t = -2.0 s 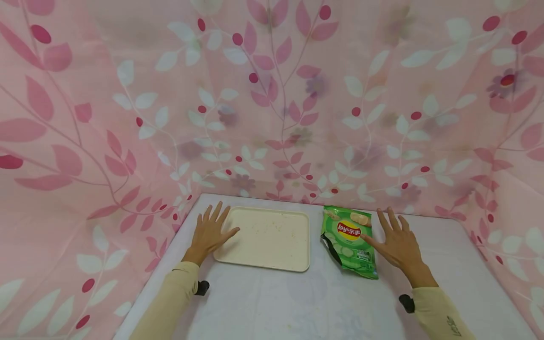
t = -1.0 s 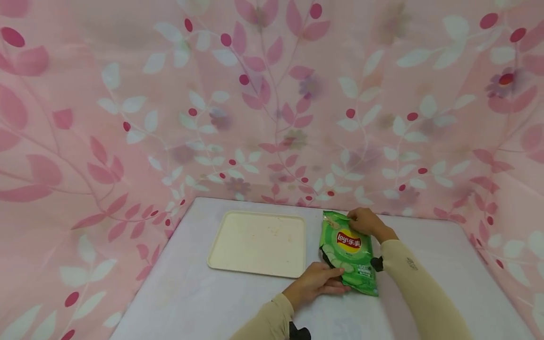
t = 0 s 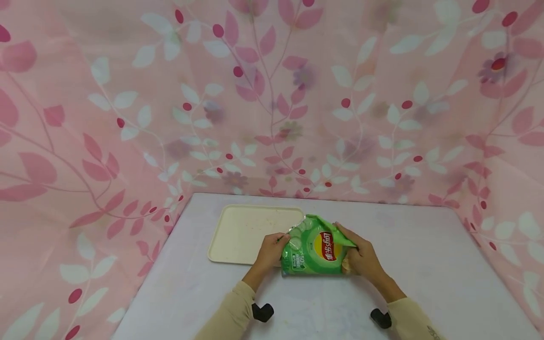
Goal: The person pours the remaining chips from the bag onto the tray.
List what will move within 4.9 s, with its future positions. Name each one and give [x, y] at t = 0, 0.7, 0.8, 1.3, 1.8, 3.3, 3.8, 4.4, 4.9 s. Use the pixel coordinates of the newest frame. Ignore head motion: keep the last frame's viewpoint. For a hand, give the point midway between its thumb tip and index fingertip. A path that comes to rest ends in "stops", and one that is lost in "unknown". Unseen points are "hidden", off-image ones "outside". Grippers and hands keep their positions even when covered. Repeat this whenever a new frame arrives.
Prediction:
green Lay's chip bag: [316, 248] [318, 260] [317, 263] [322, 260] [324, 261] [316, 225] [302, 219] [293, 207] [285, 206]
left hand: [289, 239] [295, 236] [297, 237] [299, 240] [303, 248] [210, 238] stops
right hand: [339, 237] [318, 262] [317, 273] [321, 273] [326, 272] [319, 228] [303, 219] [298, 213] [288, 211]

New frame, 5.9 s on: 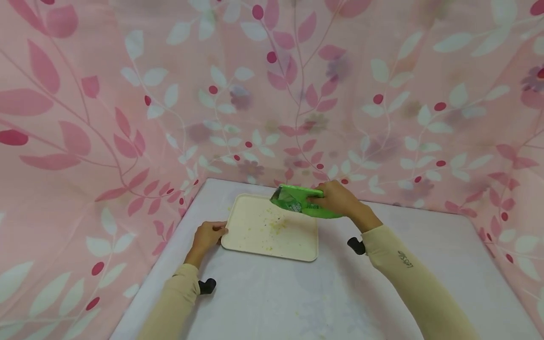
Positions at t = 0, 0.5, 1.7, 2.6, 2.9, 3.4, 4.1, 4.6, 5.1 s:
right hand: [312, 208] [313, 205] [318, 202] [314, 203] [315, 205] [317, 198] stops

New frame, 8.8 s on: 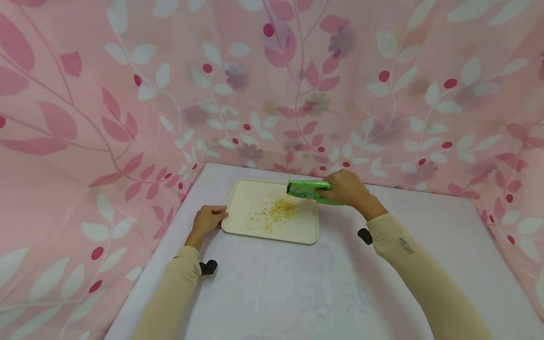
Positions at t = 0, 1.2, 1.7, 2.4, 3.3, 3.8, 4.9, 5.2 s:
right hand: [324, 193] [324, 194] [324, 193] [317, 187] [313, 188] [318, 193] [317, 200] [316, 194]

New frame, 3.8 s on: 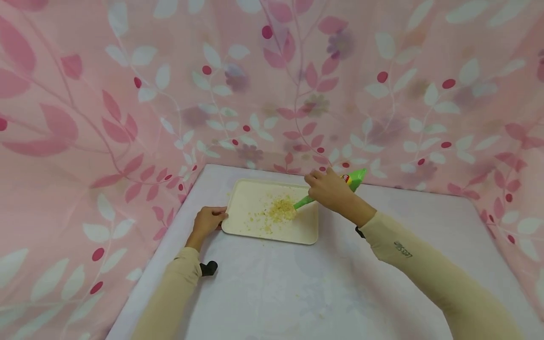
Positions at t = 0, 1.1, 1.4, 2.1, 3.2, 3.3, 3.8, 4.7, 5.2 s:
green Lay's chip bag: [327, 190] [319, 198] [319, 201] [328, 215] [329, 219] [329, 217] [319, 221] [332, 239] [331, 244]
left hand: [225, 212] [224, 212] [225, 212] [239, 204] [302, 232] [302, 232] [296, 228] [300, 243] [299, 253]
right hand: [318, 194] [316, 201] [315, 194] [334, 209] [345, 231] [345, 227] [343, 229] [355, 232] [351, 221]

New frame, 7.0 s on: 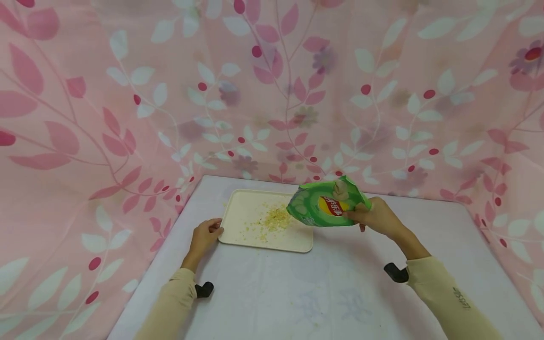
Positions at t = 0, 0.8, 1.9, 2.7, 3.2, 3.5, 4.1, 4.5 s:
green Lay's chip bag: [327, 204] [317, 197] [310, 188] [309, 200] [307, 199] [302, 193] [292, 211] [292, 200]
right hand: [347, 218] [336, 203] [329, 191] [328, 195] [324, 194] [320, 191] [316, 199] [316, 194]

